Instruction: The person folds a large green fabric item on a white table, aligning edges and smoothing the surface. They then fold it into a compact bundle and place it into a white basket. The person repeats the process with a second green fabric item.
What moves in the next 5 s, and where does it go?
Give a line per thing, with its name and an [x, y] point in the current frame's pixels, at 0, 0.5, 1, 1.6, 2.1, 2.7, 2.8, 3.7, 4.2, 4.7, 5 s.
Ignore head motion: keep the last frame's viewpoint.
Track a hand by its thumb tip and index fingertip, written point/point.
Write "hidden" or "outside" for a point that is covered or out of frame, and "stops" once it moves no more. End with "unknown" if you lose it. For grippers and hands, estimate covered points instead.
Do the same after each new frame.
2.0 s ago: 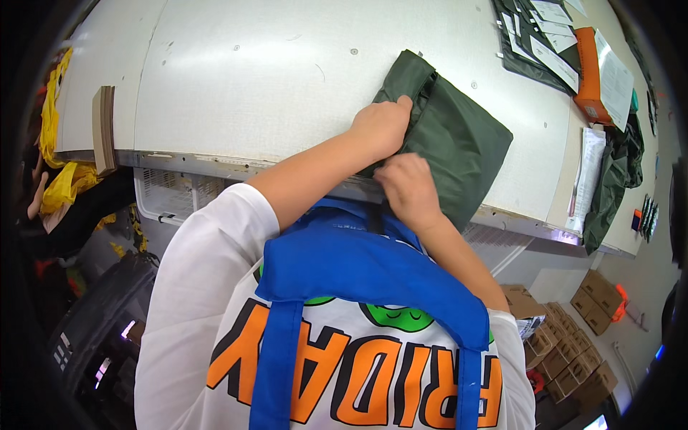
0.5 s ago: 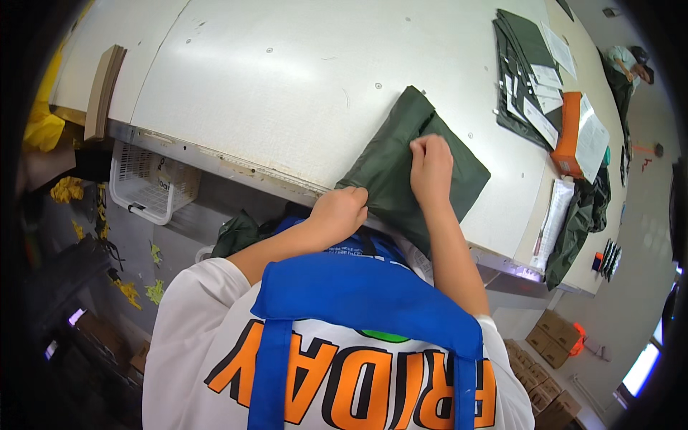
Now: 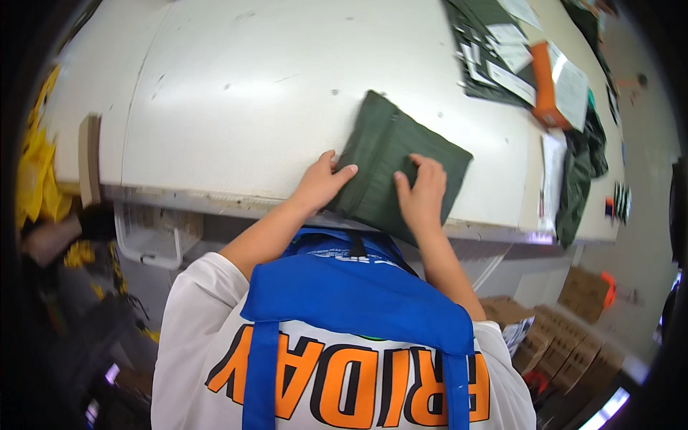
green raincoat pouch with printed label: [398, 167] [518, 312] [519, 283] [525, 251] hidden hidden hidden hidden hidden hidden hidden
dark green hooded rain jacket: [253, 274] [253, 274] [253, 274] [253, 274] [253, 274] [253, 274] [253, 274] [260, 293] [266, 286] [315, 299] [200, 175]
left hand: [352, 173]/[339, 149] [436, 329]/[472, 317] [428, 268]/[425, 257] [374, 252]/[362, 249] [358, 257]/[357, 252] [338, 281]/[332, 271] [347, 286]/[340, 278] [320, 304]/[309, 315] [296, 301]/[294, 300] [369, 358]/[371, 345] [290, 362]/[268, 369]
right hand: [400, 176]/[415, 157] [479, 327]/[484, 316] [501, 284]/[497, 285] [440, 278]/[428, 261] [379, 265]/[378, 259] [405, 263]/[410, 261] [413, 260]/[418, 257] [436, 228]/[442, 227] [382, 266]/[385, 259] [269, 255]/[276, 248] [270, 229]/[265, 174]

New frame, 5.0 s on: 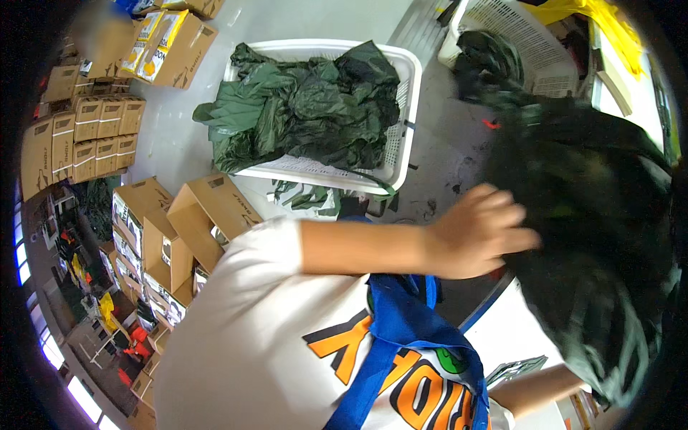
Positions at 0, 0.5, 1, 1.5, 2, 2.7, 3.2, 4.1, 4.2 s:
dark green hooded rain jacket: [586, 220] [579, 376] [548, 305] [570, 276] [560, 253] [560, 293] [573, 301] [570, 297] [570, 296]
left hand: [501, 262]/[529, 247] [623, 319]/[630, 328] [555, 263]/[574, 255] [610, 236]/[621, 238] [515, 227]/[506, 235] [623, 257]/[632, 264] [548, 276]/[559, 278] [594, 260]/[581, 266] [585, 265]/[575, 267]
right hand: [586, 317]/[584, 298] [520, 373]/[519, 370] [509, 362]/[510, 365] [533, 347]/[525, 352] [574, 316]/[587, 329] [532, 342]/[523, 343] [574, 336]/[569, 340] [512, 348]/[517, 346] [511, 344]/[517, 343]

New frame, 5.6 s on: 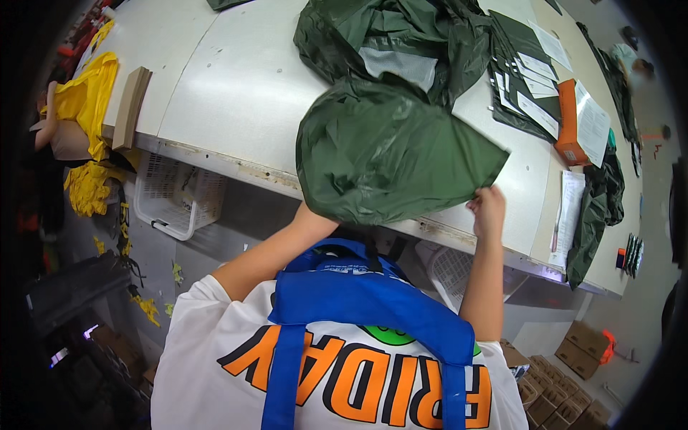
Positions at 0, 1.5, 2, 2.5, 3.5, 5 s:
dark green hooded rain jacket: [398, 70] [392, 104] [392, 101] [395, 94] [393, 92] [390, 97]
left hand: [355, 198]/[353, 177] [300, 155]/[298, 153] [320, 170]/[306, 153] [376, 193]/[390, 172] [356, 196]/[366, 183] [369, 216]/[383, 189]
right hand: [478, 187]/[477, 184] [408, 246]/[405, 239] [364, 235]/[375, 190] [441, 209]/[473, 211] [381, 208]/[379, 182] [439, 184]/[451, 166]

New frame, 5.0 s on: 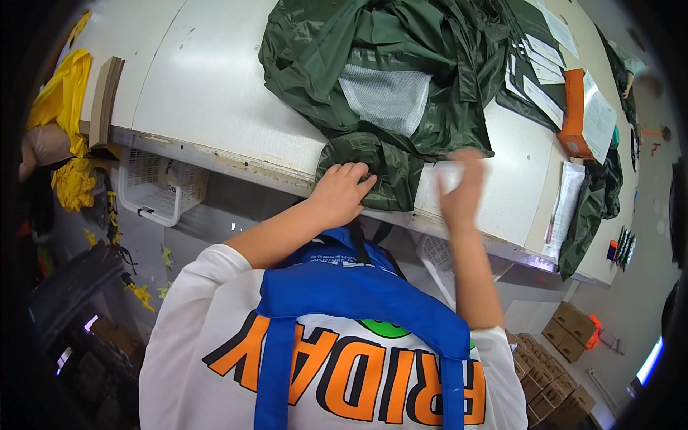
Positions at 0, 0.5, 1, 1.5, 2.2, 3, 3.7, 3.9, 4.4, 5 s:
dark green hooded rain jacket: [385, 75] [384, 79] [387, 74] [381, 71] [370, 52] [373, 66] [369, 69] [369, 68] [353, 57] [381, 55]
left hand: [359, 206]/[374, 178] [365, 170]/[362, 166] [360, 138]/[362, 128] [365, 157]/[367, 147] [339, 132]/[337, 124] [386, 170]/[394, 159] [391, 167]/[389, 163] [375, 151]/[373, 149] [360, 145]/[358, 140] [293, 159]/[289, 157]
right hand: [436, 175]/[451, 157] [373, 195]/[373, 178] [379, 167]/[386, 155] [392, 167]/[400, 152] [391, 169]/[397, 149] [419, 171]/[418, 147] [405, 176]/[410, 165] [413, 170]/[419, 161] [399, 164]/[405, 159] [461, 138]/[463, 134]

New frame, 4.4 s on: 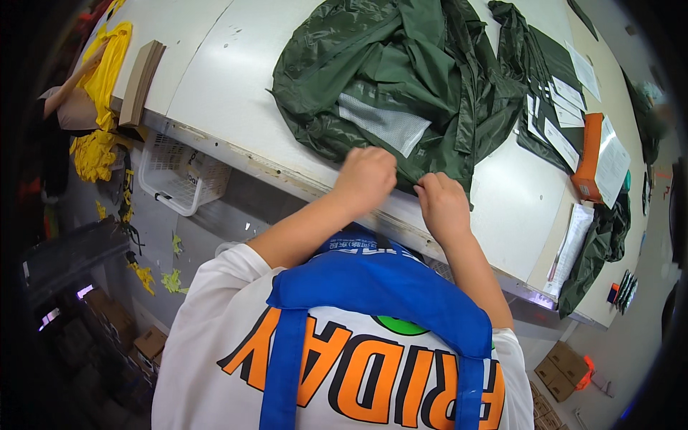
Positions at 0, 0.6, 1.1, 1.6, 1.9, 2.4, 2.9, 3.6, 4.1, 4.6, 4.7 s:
dark green hooded rain jacket: [389, 88] [414, 87] [408, 90] [419, 85] [418, 99] [416, 90] [396, 87] [459, 122] [435, 121] [430, 122] [432, 135]
small thread snips: [553, 269] [553, 269] [553, 269] [553, 269] [553, 269] [553, 269] [553, 269] [553, 269] [546, 259] [445, 78] [394, 99]
left hand: [387, 171]/[385, 166] [323, 175]/[318, 173] [310, 141]/[305, 127] [391, 144]/[388, 126] [343, 86]/[319, 67] [341, 84]/[341, 80] [314, 88]/[321, 79] [365, 119]/[337, 62] [364, 118]/[362, 112] stops
right hand: [419, 192]/[425, 189] [479, 173]/[480, 169] [540, 228]/[546, 229] [438, 158]/[427, 139] [461, 181]/[459, 164] [437, 78]/[436, 72] [472, 118]/[463, 109] [543, 270]/[544, 271] [541, 261]/[541, 266] [465, 99]/[463, 74] [412, 109]/[405, 85]

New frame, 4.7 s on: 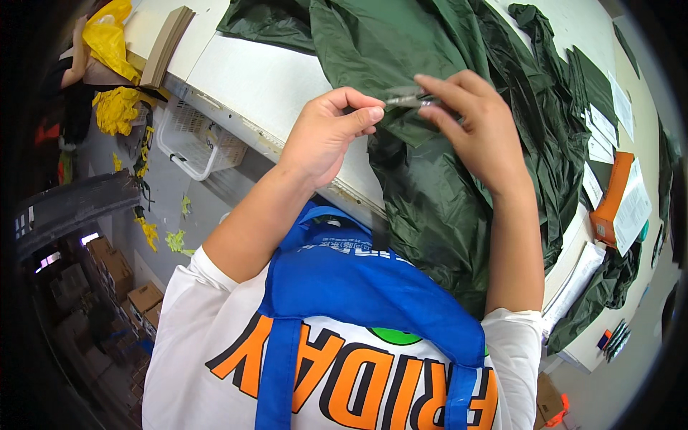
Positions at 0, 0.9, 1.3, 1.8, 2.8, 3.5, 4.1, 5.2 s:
dark green hooded rain jacket: [451, 145] [411, 118] [387, 100] [366, 71] [395, 49] [374, 99] [381, 97] [365, 110]
small thread snips: [411, 99] [484, 113] [420, 94] [305, 115] outside [488, 71] [479, 130] [401, 194]
left hand: [376, 111]/[375, 106] [309, 181]/[316, 151] [317, 194]/[314, 181] [299, 102]/[291, 80] [448, 57]/[463, 68] [351, 72]/[382, 80] [309, 99]/[317, 85] [436, 116]/[446, 80]
right hand: [434, 112]/[430, 84] [474, 113]/[480, 110] [430, 106]/[429, 100] [369, 143]/[358, 135] [479, 125]/[466, 113] [503, 121]/[501, 110] [477, 190]/[478, 183] [402, 218]/[391, 208]

